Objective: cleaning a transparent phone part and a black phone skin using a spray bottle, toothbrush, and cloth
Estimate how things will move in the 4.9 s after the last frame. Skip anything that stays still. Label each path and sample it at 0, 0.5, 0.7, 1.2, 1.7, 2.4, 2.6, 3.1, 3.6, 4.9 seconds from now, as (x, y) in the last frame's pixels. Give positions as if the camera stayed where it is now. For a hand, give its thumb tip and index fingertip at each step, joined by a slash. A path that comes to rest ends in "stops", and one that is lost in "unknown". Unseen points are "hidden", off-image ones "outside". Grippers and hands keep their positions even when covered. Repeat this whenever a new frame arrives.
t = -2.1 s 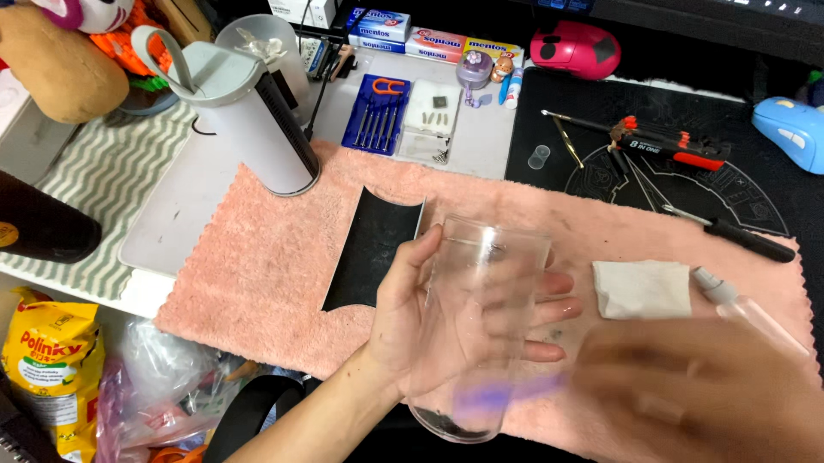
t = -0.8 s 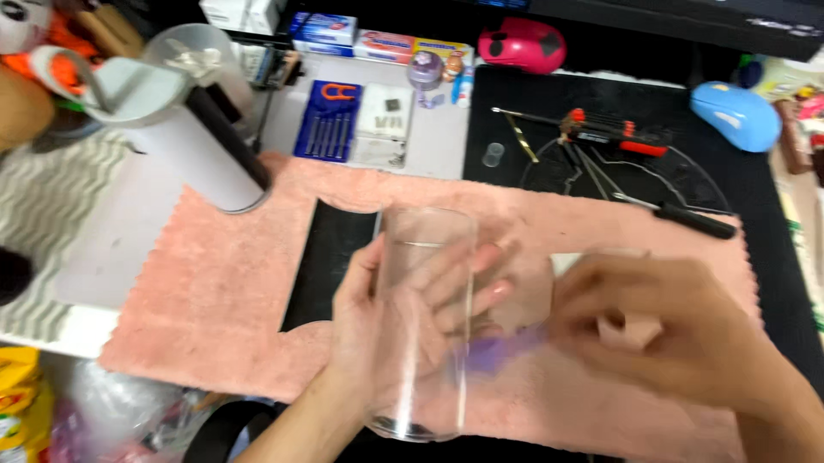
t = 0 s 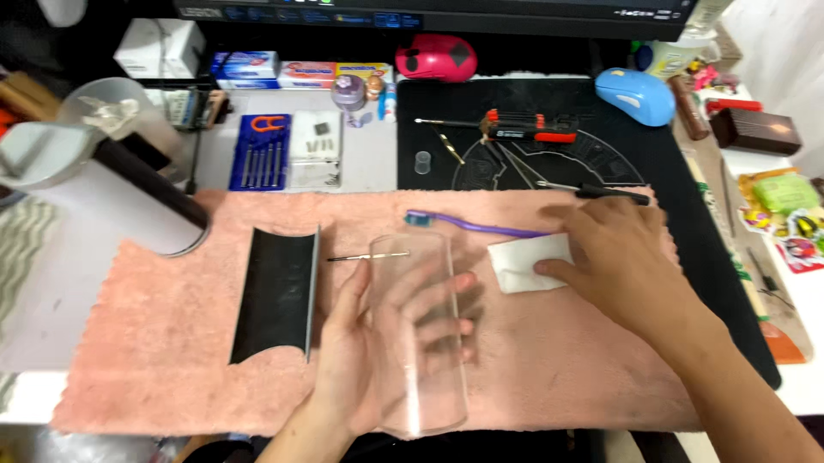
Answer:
clear curved plastic cover: (418, 334) (422, 377) (415, 394) (410, 393) (418, 389) (420, 405) (425, 400) (422, 392) (394, 348) (448, 363)
white wiping cloth: (530, 262) (532, 275) (534, 272) (523, 271) (511, 314) (504, 317) (540, 251) (430, 331) (452, 426) (446, 277)
left hand: (365, 263)/(449, 256) (353, 302)/(466, 302) (341, 316)/(468, 337) (338, 315)/(460, 336) (329, 328)/(453, 319) (343, 331)/(461, 348) (353, 324)/(472, 347) (354, 315)/(448, 314) (321, 301)/(418, 279) (394, 287)/(440, 261)
right hand: (541, 272)/(539, 221) (538, 295)/(544, 236) (542, 288)/(548, 256) (567, 266)/(547, 243) (525, 329)/(517, 321) (517, 316)/(495, 269) (538, 281)/(544, 250) (459, 383)/(424, 321) outside/(446, 420) (505, 331)/(440, 278)

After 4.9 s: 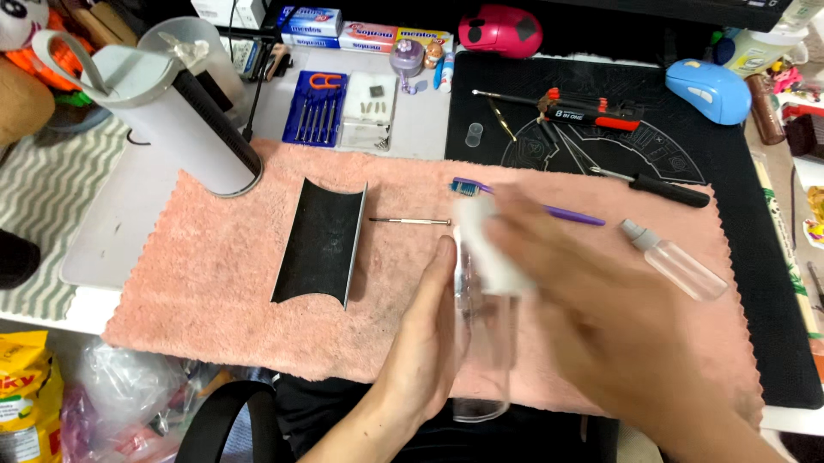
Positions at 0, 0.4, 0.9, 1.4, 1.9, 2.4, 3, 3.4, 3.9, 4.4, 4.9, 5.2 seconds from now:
clear curved plastic cover: (484, 328) (446, 289) (453, 309) (486, 318) (490, 285) (468, 250) (168, 274) (168, 253) (160, 255) stops
white wiping cloth: (489, 247) (462, 358) (708, 254) (659, 221) stops
gray curved mesh panel: (322, 243) (322, 243) (322, 243) (322, 243) (322, 243) (322, 243) (322, 243) (322, 243) (323, 240) (357, 216) (436, 233) (438, 240)
thin black skin sheet: (321, 243) (321, 243) (321, 243) (321, 243) (321, 243) (321, 243) (321, 243) (321, 243) (322, 239) (357, 216) (435, 230) (438, 238)
left hand: (445, 243)/(490, 227) (404, 225)/(471, 250) (402, 220)/(477, 240) (433, 231)/(494, 240) (427, 256)/(444, 224) (281, 221)/(305, 197) (79, 231)/(162, 216) (108, 222)/(129, 219) (301, 243)/(264, 194) (336, 216)/(339, 186) (447, 238)/(446, 214) (438, 255)/(445, 229)
right hand: (554, 296)/(497, 235) (483, 404)/(431, 366) (729, 258)/(709, 222) (611, 294)/(592, 252) (536, 302)/(510, 283) (499, 260)/(482, 240) (382, 268)/(361, 282) (411, 270)/(391, 286) (446, 271)/(421, 288) (463, 276)/(445, 241) (489, 292)/(477, 250) (490, 293)/(472, 256)

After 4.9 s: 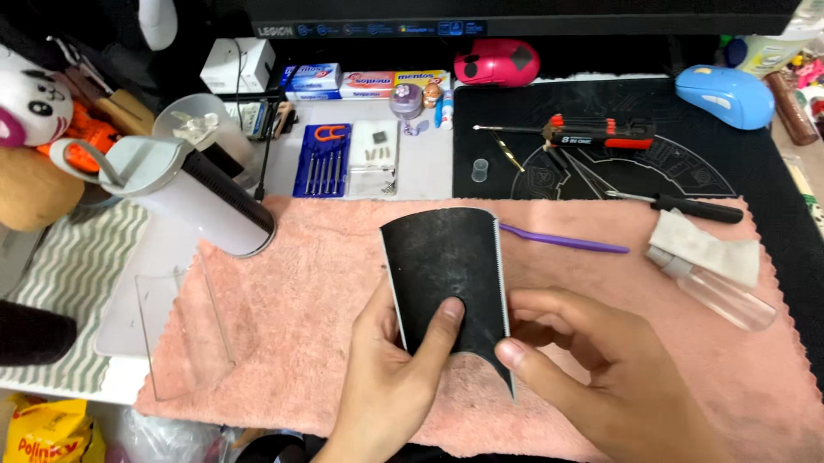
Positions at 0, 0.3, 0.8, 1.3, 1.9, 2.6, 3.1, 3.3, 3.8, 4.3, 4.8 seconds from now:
gray curved mesh panel: (447, 286) (449, 293) (454, 296) (461, 297) (469, 294) (422, 337) (439, 352) (445, 350) (437, 322) (444, 331) (457, 340)
thin black skin sheet: (445, 283) (449, 291) (453, 293) (461, 295) (470, 292) (424, 336) (438, 352) (445, 350) (444, 324) (465, 316) (486, 324)
left hand: (456, 300)/(453, 272) (448, 319)/(453, 289) (466, 334)/(450, 285) (448, 326)/(438, 302) (429, 332)/(432, 277) (401, 301)/(412, 307) (424, 305)/(424, 342) (422, 306)/(428, 335) (408, 305)/(412, 289) (456, 336)/(438, 261) (470, 353)/(483, 268)
right hand: (506, 352)/(489, 305) (507, 354)/(484, 313) (506, 356)/(484, 315) (497, 360)/(480, 348) (503, 354)/(497, 360) (501, 417)/(477, 391) (477, 436)/(433, 389) (511, 435)/(484, 359) (473, 341)/(494, 292) (489, 322)/(492, 326) (508, 330)/(510, 330)

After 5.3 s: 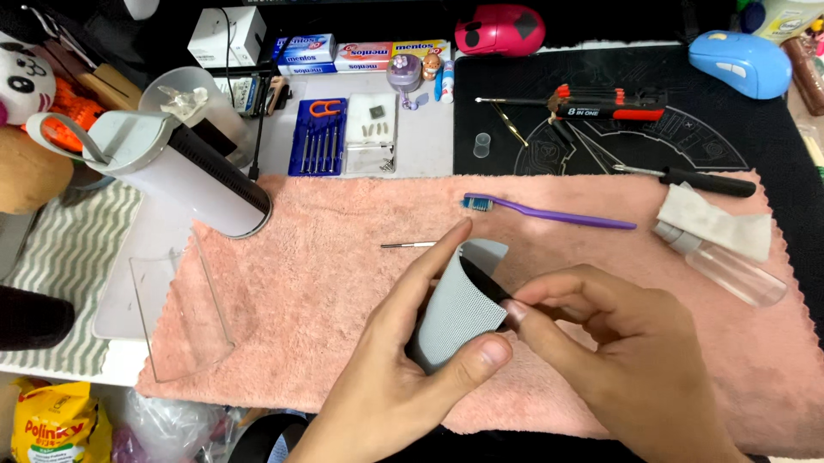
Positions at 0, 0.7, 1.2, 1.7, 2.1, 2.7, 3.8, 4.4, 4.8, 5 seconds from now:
gray curved mesh panel: (457, 309) (438, 302) (446, 317) (458, 313) (442, 305) (435, 322) (425, 358) (437, 358) stops
thin black skin sheet: (487, 291) (470, 303) (465, 316) (478, 321) (440, 300) (447, 318) (432, 315) (432, 355) (445, 344) (438, 341)
left hand: (502, 344)/(469, 224) (445, 298)/(446, 218) (424, 279)/(475, 276) (450, 298)/(481, 238) (390, 247)/(473, 270) (409, 242)/(476, 265) (426, 250)/(487, 314) (420, 255)/(465, 302) (422, 255)/(458, 309) (417, 254)/(470, 280)
right hand: (521, 319)/(519, 304) (480, 329)/(470, 340) (488, 335)/(486, 350) (494, 337)/(494, 362) (468, 369)/(469, 271) (485, 390)/(447, 379) (489, 338)/(478, 330) (473, 369)/(427, 349) (476, 415)/(429, 407) (487, 409)/(433, 387)

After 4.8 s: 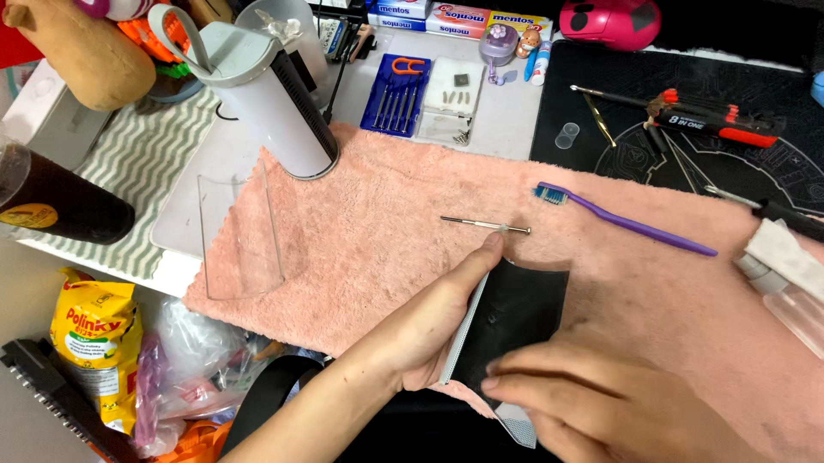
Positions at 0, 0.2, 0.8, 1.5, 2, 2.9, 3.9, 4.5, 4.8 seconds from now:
gray curved mesh panel: (502, 341) (501, 341) (503, 355) (510, 344) (529, 339) (537, 306) (549, 282) (531, 272) (527, 275)
thin black skin sheet: (512, 328) (507, 323) (510, 308) (515, 329) (548, 289) (572, 289) (538, 275) (562, 280) (567, 283)
left hand: (503, 234)/(528, 296) (501, 232)/(546, 271) (513, 241)/(540, 295) (508, 243)/(539, 291) (498, 234)/(558, 244) (506, 271)/(503, 209) (530, 324)/(489, 225) (532, 315)/(483, 205) (523, 305)/(479, 200)
right hand: (534, 404)/(489, 385) (546, 401)/(498, 367) (530, 329)/(535, 320) (523, 357)/(507, 317) (557, 301)/(554, 293) (590, 283)/(608, 313) (558, 315)/(564, 315) (566, 301)/(631, 302) (569, 304)/(637, 309)

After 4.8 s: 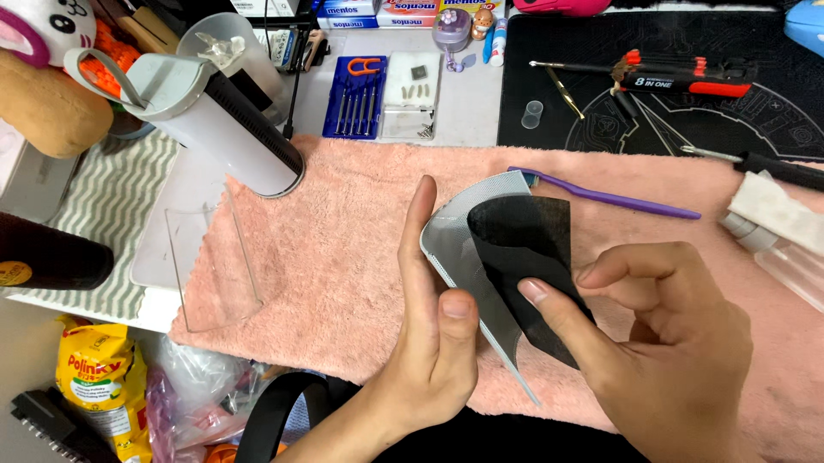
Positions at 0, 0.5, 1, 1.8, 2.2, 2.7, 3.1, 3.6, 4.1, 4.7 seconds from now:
gray curved mesh panel: (469, 264) (472, 264) (477, 266) (496, 291) (506, 265) (501, 341) (526, 335) (532, 338) (532, 349) (467, 285)
thin black skin sheet: (528, 264) (532, 267) (531, 275) (545, 272) (538, 336) (536, 350) (569, 344) (580, 354) (570, 355) (554, 344)
left hand: (457, 297)/(419, 191) (451, 293)/(416, 192) (449, 289)/(418, 187) (525, 384)/(443, 237) (508, 370)/(439, 221) (528, 424)/(465, 328) (464, 359)/(532, 289) (479, 360)/(546, 290) (470, 354)/(536, 296) (497, 355)/(425, 224)
right hand: (534, 285)/(599, 281) (539, 282)/(605, 290) (539, 281)/(609, 297) (533, 314)/(604, 277) (518, 317)/(508, 292) (600, 356)/(505, 321) (534, 338)/(527, 295) (541, 339)/(522, 318) (532, 344)/(508, 310) (533, 307)/(530, 310)

